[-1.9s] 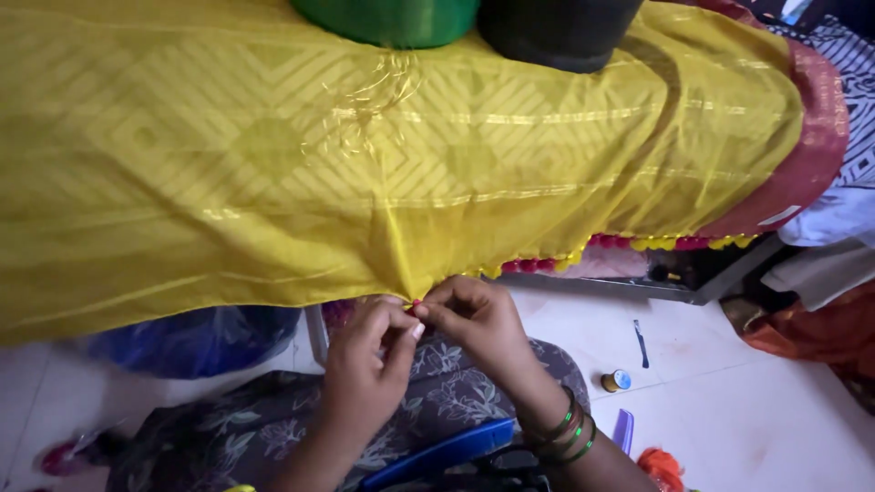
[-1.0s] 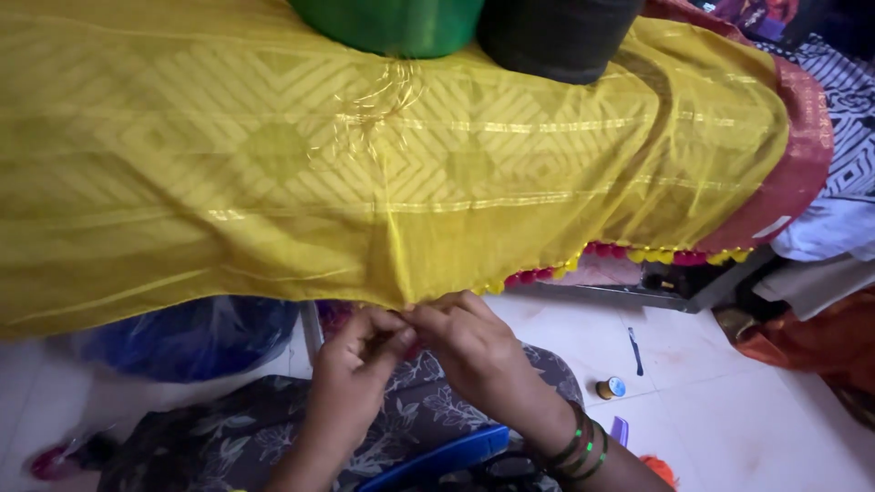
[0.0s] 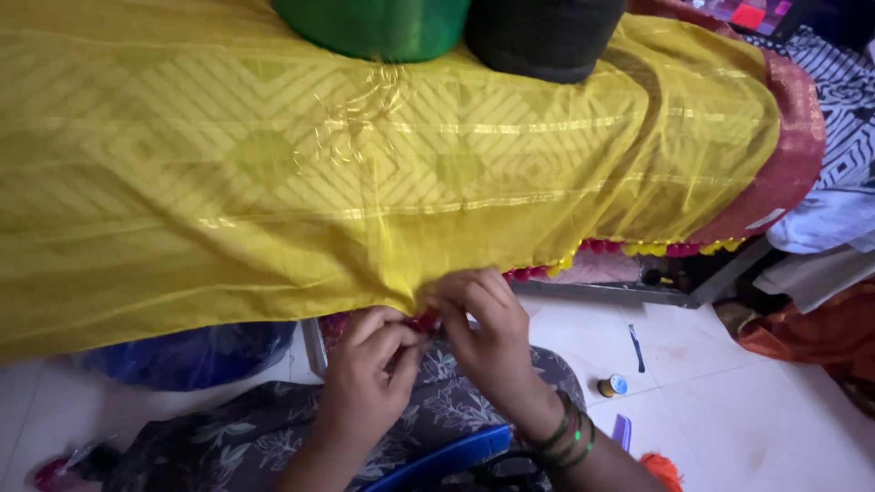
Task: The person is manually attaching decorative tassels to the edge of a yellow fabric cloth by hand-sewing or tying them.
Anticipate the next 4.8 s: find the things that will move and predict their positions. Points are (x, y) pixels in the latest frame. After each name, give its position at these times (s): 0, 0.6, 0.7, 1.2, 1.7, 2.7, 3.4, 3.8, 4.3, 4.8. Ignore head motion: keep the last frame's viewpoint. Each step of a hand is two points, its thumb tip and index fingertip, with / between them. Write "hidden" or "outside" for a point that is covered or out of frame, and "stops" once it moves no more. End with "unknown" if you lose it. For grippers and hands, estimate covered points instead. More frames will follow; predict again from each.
red tassel thread bundle: (418, 325) (411, 349) (409, 349) (398, 334) (421, 319) hidden (411, 343) (407, 327) (413, 340) (407, 322)
left hand: (416, 350)/(414, 340) (391, 334)/(413, 295) (389, 332)/(403, 300) (388, 309)/(380, 312) (420, 333)/(418, 327) (402, 325)/(392, 320) (410, 336)/(402, 330) (405, 343)/(399, 333) (394, 317)/(386, 321) (408, 338)/(405, 335)
right hand: (438, 302)/(437, 296) (422, 336)/(425, 328) (424, 335)/(428, 327) (439, 329)/(417, 319) (433, 342)/(432, 327) (419, 332)/(411, 303) (448, 315)/(450, 301) (420, 351)/(415, 328) (452, 324)/(455, 323) (422, 351)/(422, 338)

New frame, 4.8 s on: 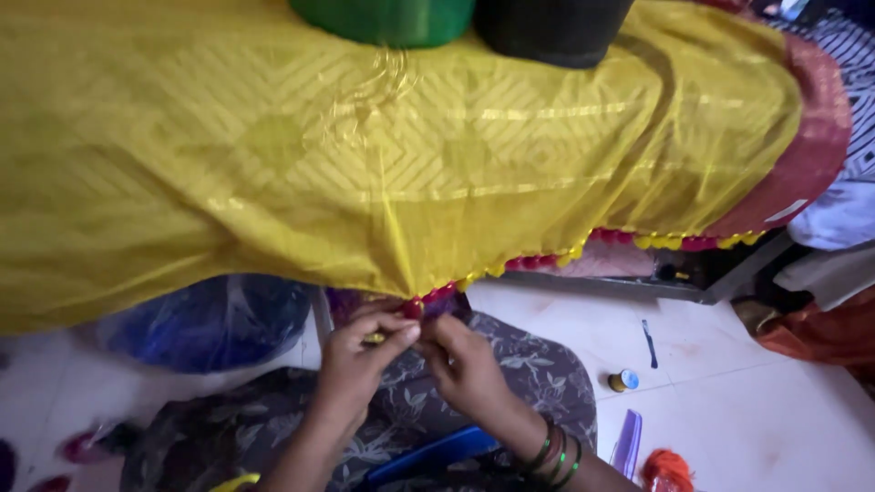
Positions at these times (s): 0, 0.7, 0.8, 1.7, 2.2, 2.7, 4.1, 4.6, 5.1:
black-handled scissors: hidden (500, 469) (500, 471) (515, 372) (513, 356) (544, 347) (490, 284) (488, 285) (533, 443)
red tassel thread bundle: (412, 313) (406, 278) (408, 269) (411, 283) (408, 284) (402, 294) (404, 286) (400, 290) (412, 313)
left hand: (413, 329)/(410, 326) (404, 285)/(400, 285) (408, 281)/(404, 281) (385, 294)/(385, 298) (386, 296)/(387, 298) (413, 274)/(415, 266) (406, 288)/(410, 289) (403, 286)/(408, 287) (405, 301)/(417, 301)
right hand: (426, 342)/(426, 330) outside/(532, 469) outside/(551, 464) (553, 433)/(555, 416) (532, 412)/(543, 396) (559, 402)/(566, 373) (523, 342)/(536, 296) (525, 340)/(543, 309) (567, 444)/(545, 424)

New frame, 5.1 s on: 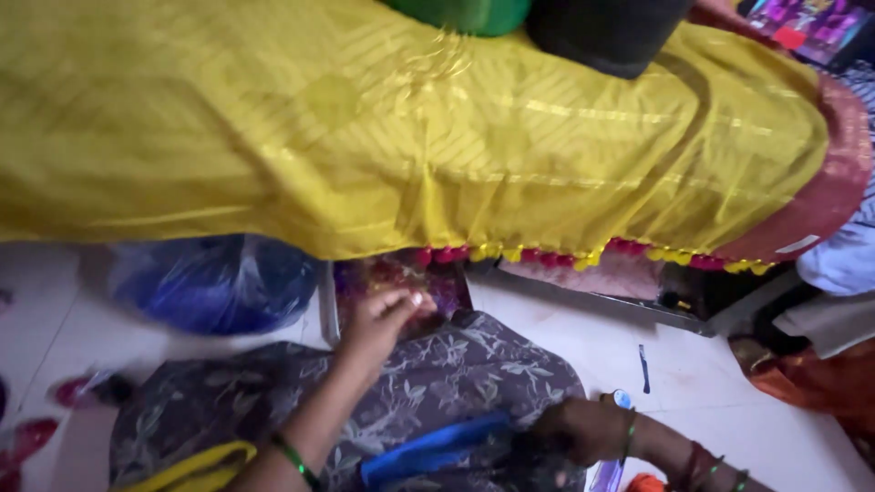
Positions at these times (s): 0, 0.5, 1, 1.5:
red tassel thread bundle: (421, 309) (427, 333) (449, 343) (390, 322)
left hand: (416, 296)/(427, 297) (414, 296)/(431, 296) (443, 310)/(459, 314) (406, 288)/(398, 256)
right hand: (561, 456)/(540, 434) (450, 385)/(440, 365) (458, 338)/(434, 332) (504, 294)/(502, 287)

